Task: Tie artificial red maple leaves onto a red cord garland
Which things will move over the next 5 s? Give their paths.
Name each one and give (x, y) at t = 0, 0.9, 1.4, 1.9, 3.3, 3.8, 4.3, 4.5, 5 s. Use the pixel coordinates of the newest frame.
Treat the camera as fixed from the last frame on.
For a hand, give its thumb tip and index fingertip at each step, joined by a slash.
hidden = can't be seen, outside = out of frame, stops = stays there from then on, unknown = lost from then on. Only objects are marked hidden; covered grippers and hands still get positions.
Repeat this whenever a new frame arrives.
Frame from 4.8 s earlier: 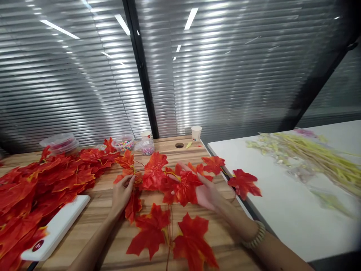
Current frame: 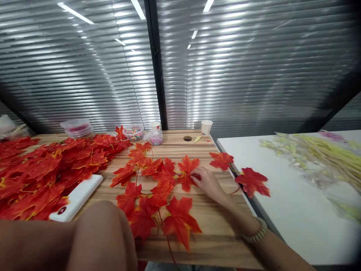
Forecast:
right hand: (194, 176)/(190, 177) (194, 173)/(189, 173) (194, 169)/(189, 168) (195, 167)/(189, 168) (188, 173)/(183, 181) (185, 181)/(182, 189) (183, 186)/(176, 170) (184, 183)/(183, 162) (182, 185)/(174, 178)

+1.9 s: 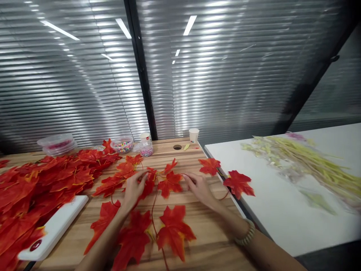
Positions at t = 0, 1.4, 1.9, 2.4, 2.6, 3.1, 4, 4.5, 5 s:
left hand: (148, 175)/(149, 171) (158, 179)/(159, 185) (150, 175)/(149, 175) (160, 180)/(158, 183) (161, 181)/(160, 183) (149, 176)/(148, 177) (170, 187)/(169, 192) (171, 189)/(172, 194) (104, 166)/(104, 166)
right hand: (186, 176)/(181, 177) (180, 183)/(176, 192) (178, 191)/(175, 200) (176, 197)/(168, 181) (177, 193)/(174, 172) (175, 196)/(166, 190) (172, 191)/(165, 192) (173, 187)/(173, 190) (172, 186)/(173, 190)

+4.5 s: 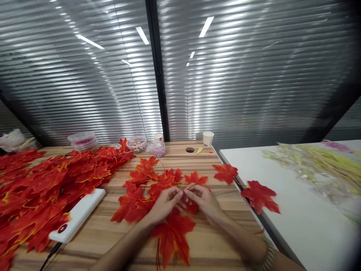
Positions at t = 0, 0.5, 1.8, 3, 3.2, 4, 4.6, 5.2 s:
red cord garland with maple leaves: (166, 199) (166, 197) (167, 195) (173, 202) stops
red maple leaf sprig: hidden (116, 157) hidden (190, 176) stops
left hand: (184, 192)/(185, 198) (121, 163)/(120, 162) unknown

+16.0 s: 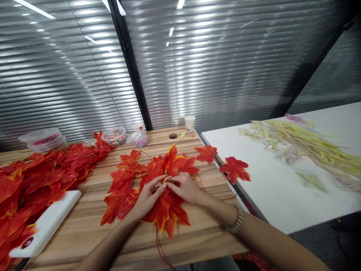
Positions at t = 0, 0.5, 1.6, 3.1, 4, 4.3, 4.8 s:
red maple leaf sprig: (171, 165) (170, 163) (165, 171) stops

